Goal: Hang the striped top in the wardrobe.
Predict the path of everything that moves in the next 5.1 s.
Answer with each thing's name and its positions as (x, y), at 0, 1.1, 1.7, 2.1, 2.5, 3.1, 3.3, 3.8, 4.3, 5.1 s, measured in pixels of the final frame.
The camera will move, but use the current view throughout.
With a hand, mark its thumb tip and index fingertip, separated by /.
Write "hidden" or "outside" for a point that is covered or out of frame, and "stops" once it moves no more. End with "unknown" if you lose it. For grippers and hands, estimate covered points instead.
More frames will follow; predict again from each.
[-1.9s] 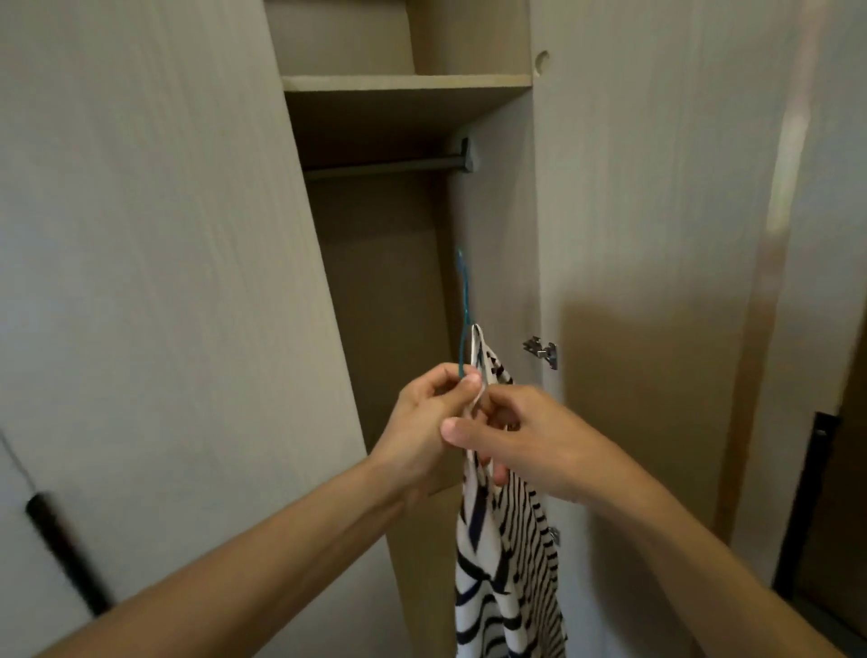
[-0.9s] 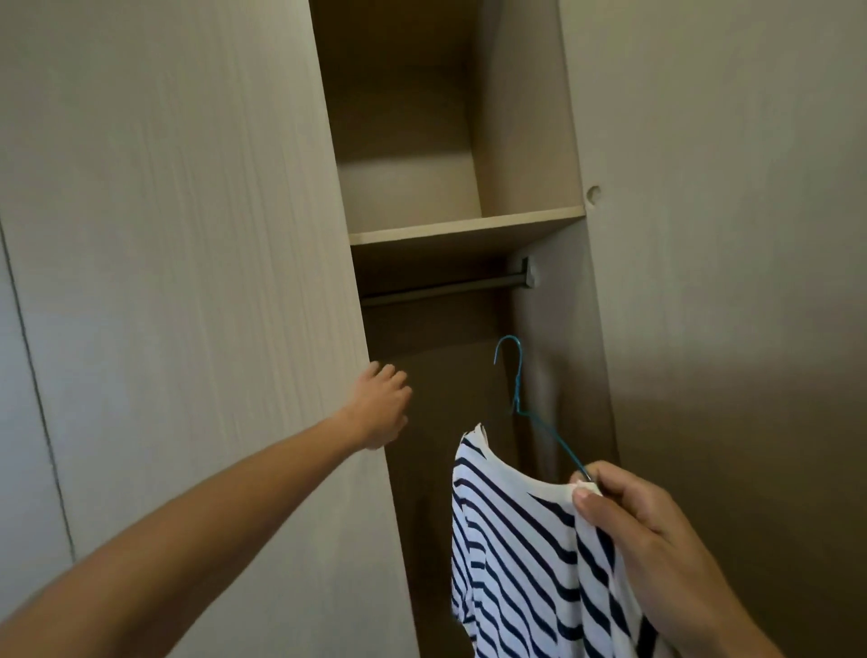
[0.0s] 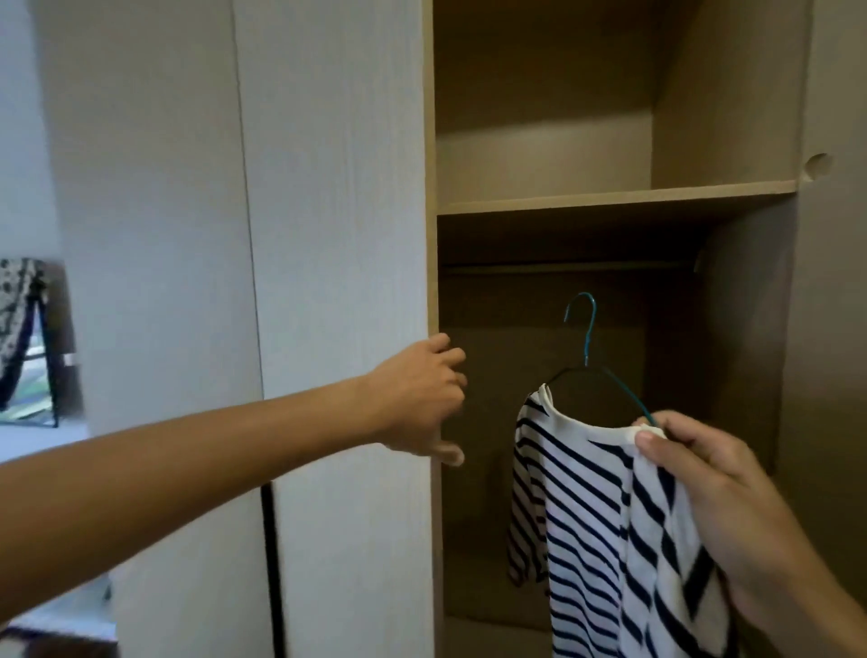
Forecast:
black and white striped top: (612, 543) (438, 565) (402, 567) (422, 564) (447, 565) (484, 416) (482, 377) (447, 366) (435, 410) (450, 455)
teal wire hanger: (587, 365) (418, 388) (374, 391) (393, 386) (432, 371) (472, 288) (464, 270) (443, 279) (441, 294) (439, 317)
light wood wardrobe door: (345, 298) (152, 381) (138, 384) (128, 385) (187, 509) stops
left hand: (464, 454)/(433, 408) (107, 368)/outside (36, 384)/outside (21, 400)/outside (279, 392)/(267, 333) (427, 346)/(431, 348) (422, 335)/(427, 339) (402, 344)/(406, 348) (408, 347)/(413, 352) (98, 576)/(108, 565)
right hand: (632, 428)/(610, 454) (462, 422)/(447, 456) (419, 419)/(404, 448) (428, 412)/(419, 440) (453, 397)/(450, 424) (487, 298)/(489, 322) (475, 278)/(479, 299) (453, 299)/(453, 297) (446, 318)/(458, 320) (195, 485)/(197, 501)

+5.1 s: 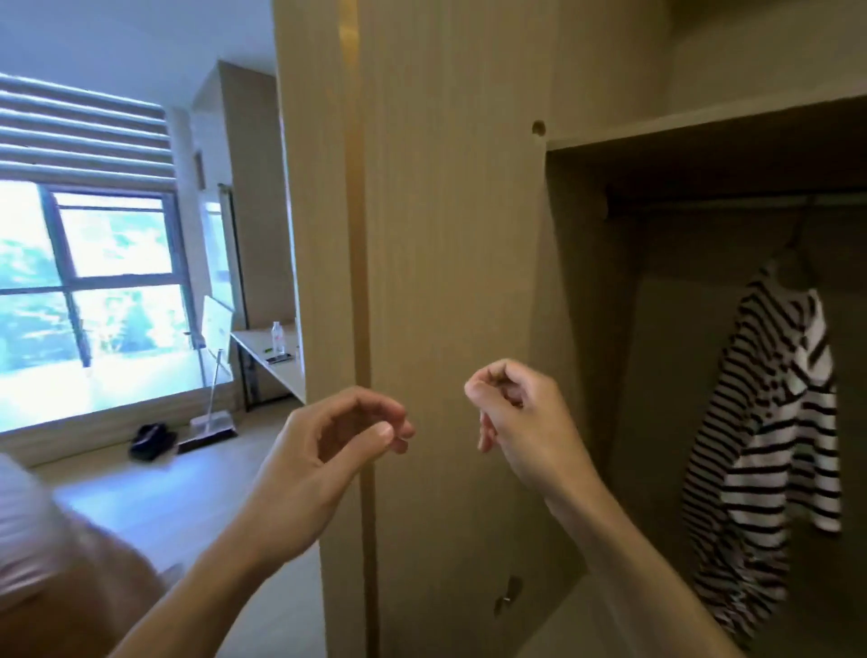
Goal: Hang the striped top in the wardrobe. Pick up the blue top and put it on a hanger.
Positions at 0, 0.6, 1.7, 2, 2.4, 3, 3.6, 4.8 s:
left hand: (401, 420)/(406, 416) (47, 551)/(80, 539) (153, 397)/(168, 400) (184, 365)/(198, 369) (196, 348)/(202, 350) (174, 325)/(176, 328) (127, 307)/(130, 306) outside
right hand: (465, 379)/(464, 393) (176, 465)/(171, 476) (223, 383)/(222, 391) (249, 362)/(248, 370) (246, 340)/(246, 347) (196, 326)/(195, 330) (130, 311)/(131, 314) outside

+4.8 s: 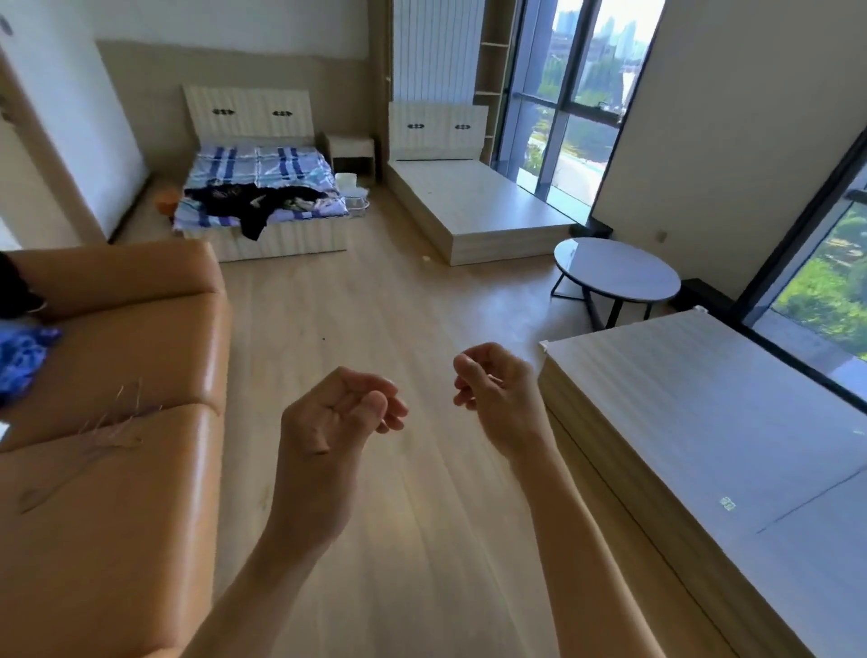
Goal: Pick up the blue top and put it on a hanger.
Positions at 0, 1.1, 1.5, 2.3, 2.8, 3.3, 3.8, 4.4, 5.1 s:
blue long-sleeved top: (19, 358) (19, 358) (19, 358) (19, 358) (19, 358) (19, 358) (19, 358) (15, 346) outside
left hand: (375, 391)/(393, 391) (182, 190)/(192, 193) (128, 154)/(137, 156) (0, 142)/(10, 150) outside outside outside outside outside
right hand: (459, 359)/(456, 368) (220, 196)/(220, 202) (155, 161)/(156, 168) (28, 168)/(35, 176) outside (2, 318)/outside (32, 367)/outside (25, 351)/(18, 354) outside

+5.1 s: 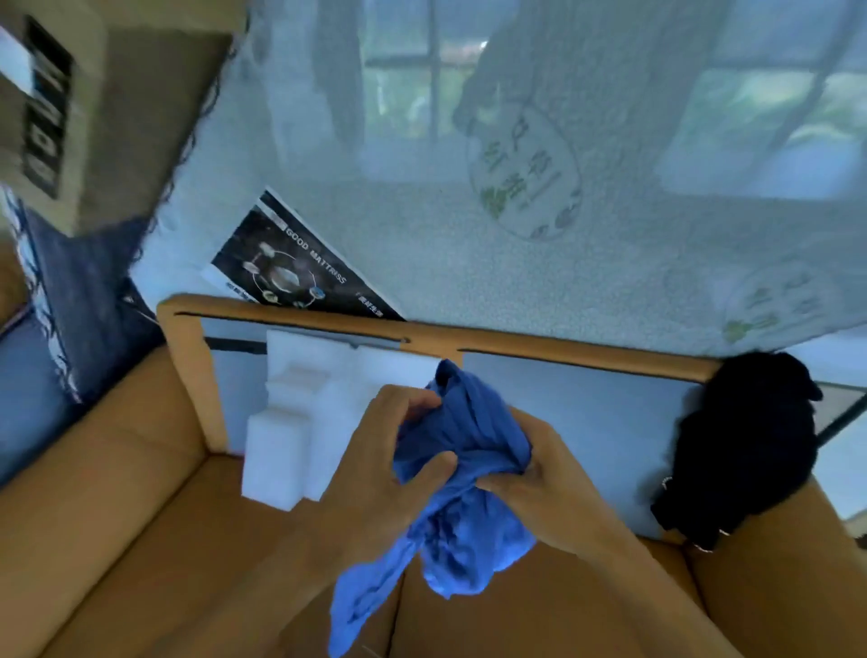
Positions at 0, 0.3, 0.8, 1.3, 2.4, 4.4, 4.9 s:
blue long-sleeved top: (458, 488) (279, 564) outside (155, 472) (165, 541) hidden hidden
left hand: (446, 456)/(444, 412) (327, 425)/(314, 271) (16, 303)/(88, 83) outside outside unknown
right hand: (476, 468)/(462, 435) (358, 428)/(324, 366) unknown

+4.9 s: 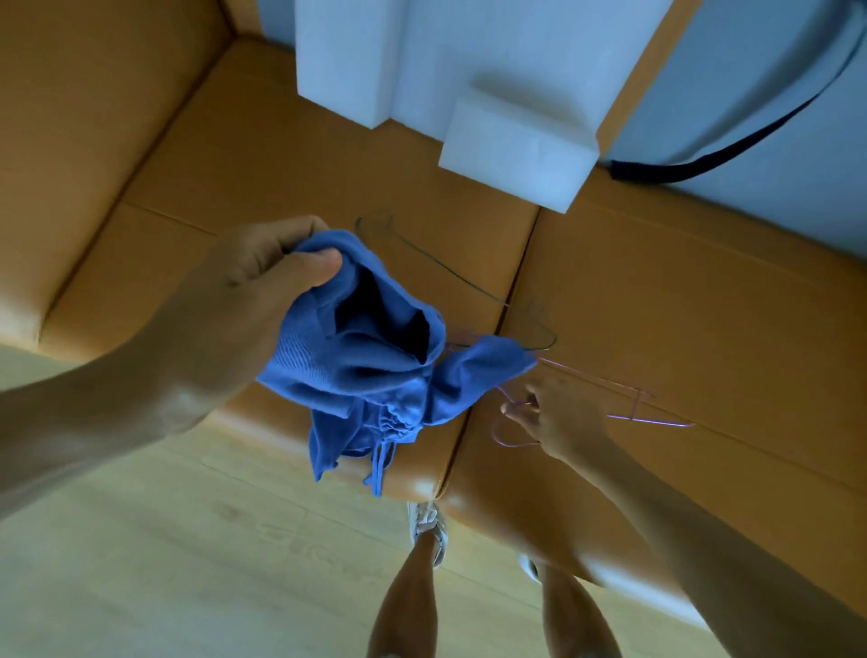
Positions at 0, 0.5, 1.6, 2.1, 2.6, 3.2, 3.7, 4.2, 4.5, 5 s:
purple wire hanger: (569, 400) (829, 280) hidden hidden hidden hidden hidden hidden hidden hidden
right hand: (499, 400)/(530, 408) outside unknown

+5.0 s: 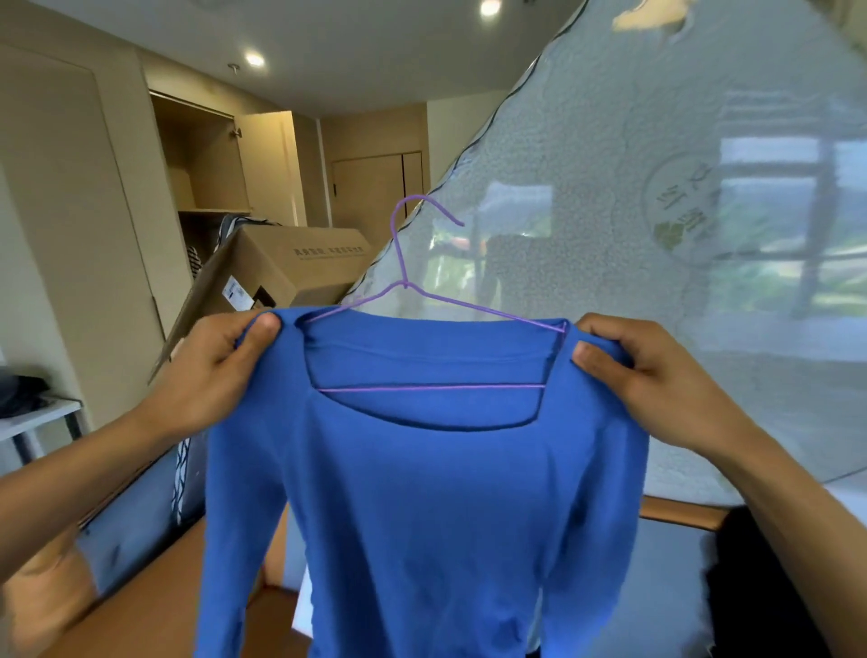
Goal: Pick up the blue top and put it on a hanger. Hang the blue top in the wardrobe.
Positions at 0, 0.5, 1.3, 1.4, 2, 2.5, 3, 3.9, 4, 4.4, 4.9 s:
blue long-sleeved top: (427, 502) (465, 524) outside outside outside outside outside outside outside outside outside
purple wire hanger: (406, 292) (430, 297) (112, 389) (1, 416) outside outside outside outside outside outside (16, 314)
left hand: (274, 316)/(278, 350) (259, 313)/(251, 371) outside outside unknown
right hand: (569, 344)/(585, 373) (615, 338)/(631, 377) (304, 400)/(329, 415) (229, 414)/(246, 436) outside outside outside outside outside outside outside

